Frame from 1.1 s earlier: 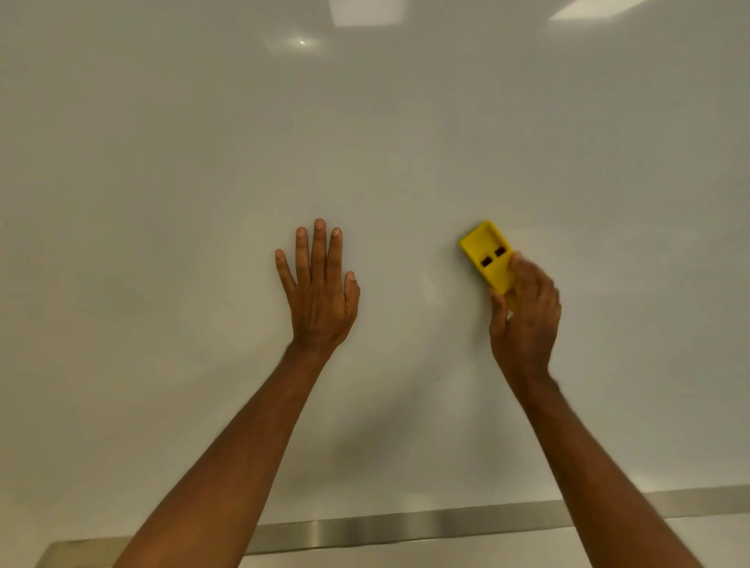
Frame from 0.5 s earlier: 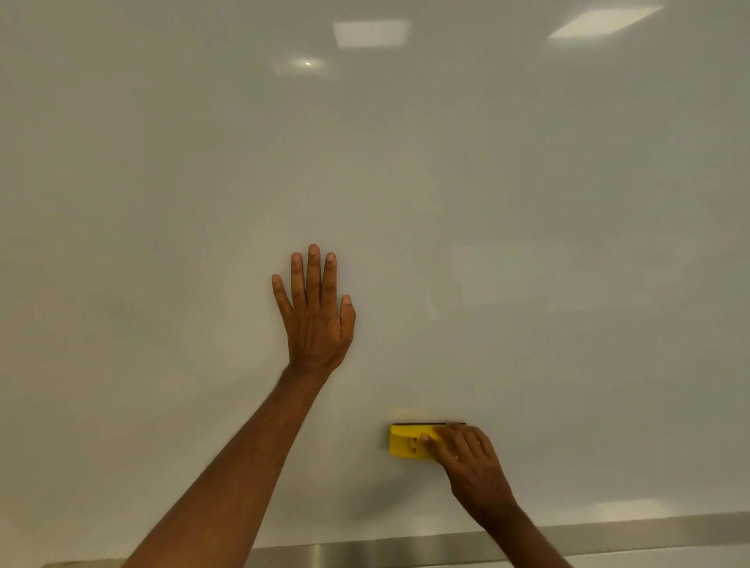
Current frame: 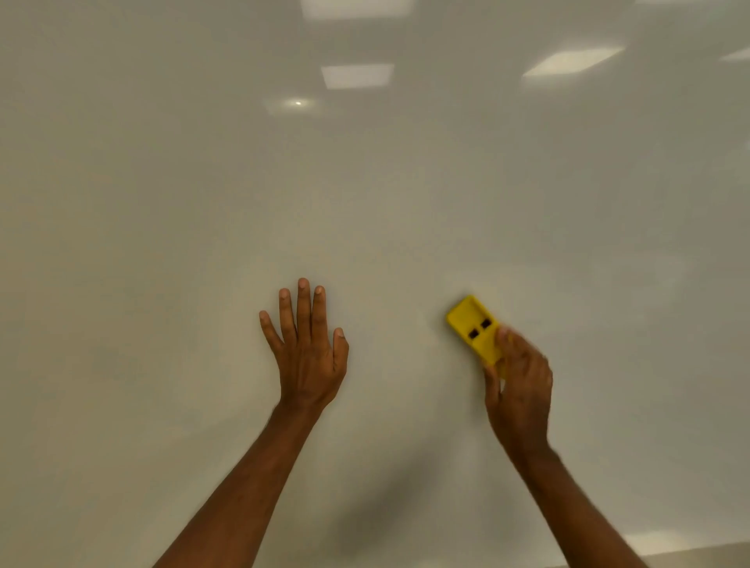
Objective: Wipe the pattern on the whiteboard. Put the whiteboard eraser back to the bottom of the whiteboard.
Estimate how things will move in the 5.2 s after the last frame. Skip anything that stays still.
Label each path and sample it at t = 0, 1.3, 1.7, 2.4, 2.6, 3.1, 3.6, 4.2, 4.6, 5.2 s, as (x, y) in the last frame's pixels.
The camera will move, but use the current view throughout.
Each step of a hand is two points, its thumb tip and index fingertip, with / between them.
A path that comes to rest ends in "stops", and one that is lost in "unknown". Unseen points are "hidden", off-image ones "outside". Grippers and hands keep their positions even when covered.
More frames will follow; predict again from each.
yellow whiteboard eraser: (484, 336) (476, 88) (382, 244) (306, 173) (307, 82) (148, 13) (32, 221) (116, 430) (145, 502) outside
left hand: (332, 330)/(310, 289) (314, 214)/(287, 166) (295, 215)/(268, 166) (222, 227)/(196, 181) (188, 222)/(162, 175) (84, 212)/(52, 161) (20, 271)/outside (48, 398)/(30, 360) (62, 498)/(55, 451) outside
right hand: (491, 362)/(506, 330) (474, 133)/(503, 76) (406, 253)/(403, 209) (327, 201)/(327, 151) (328, 117)/(333, 55) (161, 61)/outside (62, 249)/(53, 205) (150, 451)/(125, 420) (177, 526)/(149, 494) outside

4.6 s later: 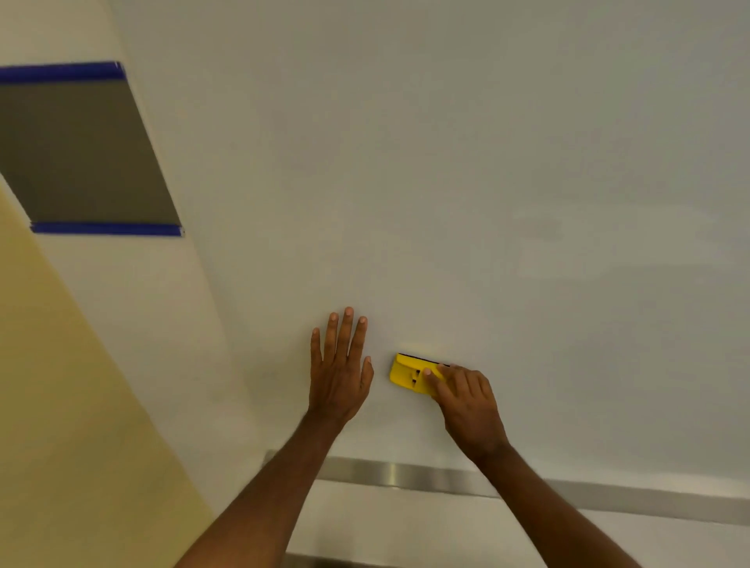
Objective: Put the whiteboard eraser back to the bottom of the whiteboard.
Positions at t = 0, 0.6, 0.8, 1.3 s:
yellow whiteboard eraser: (423, 376) (402, 466) (400, 467) (398, 472)
left hand: (365, 360)/(356, 319) (347, 471)/(339, 434) (348, 480)/(339, 450) (347, 491)/(339, 462)
right hand: (452, 400)/(433, 370) (427, 486)/(412, 458) (424, 486)/(410, 457) (418, 486)/(411, 464)

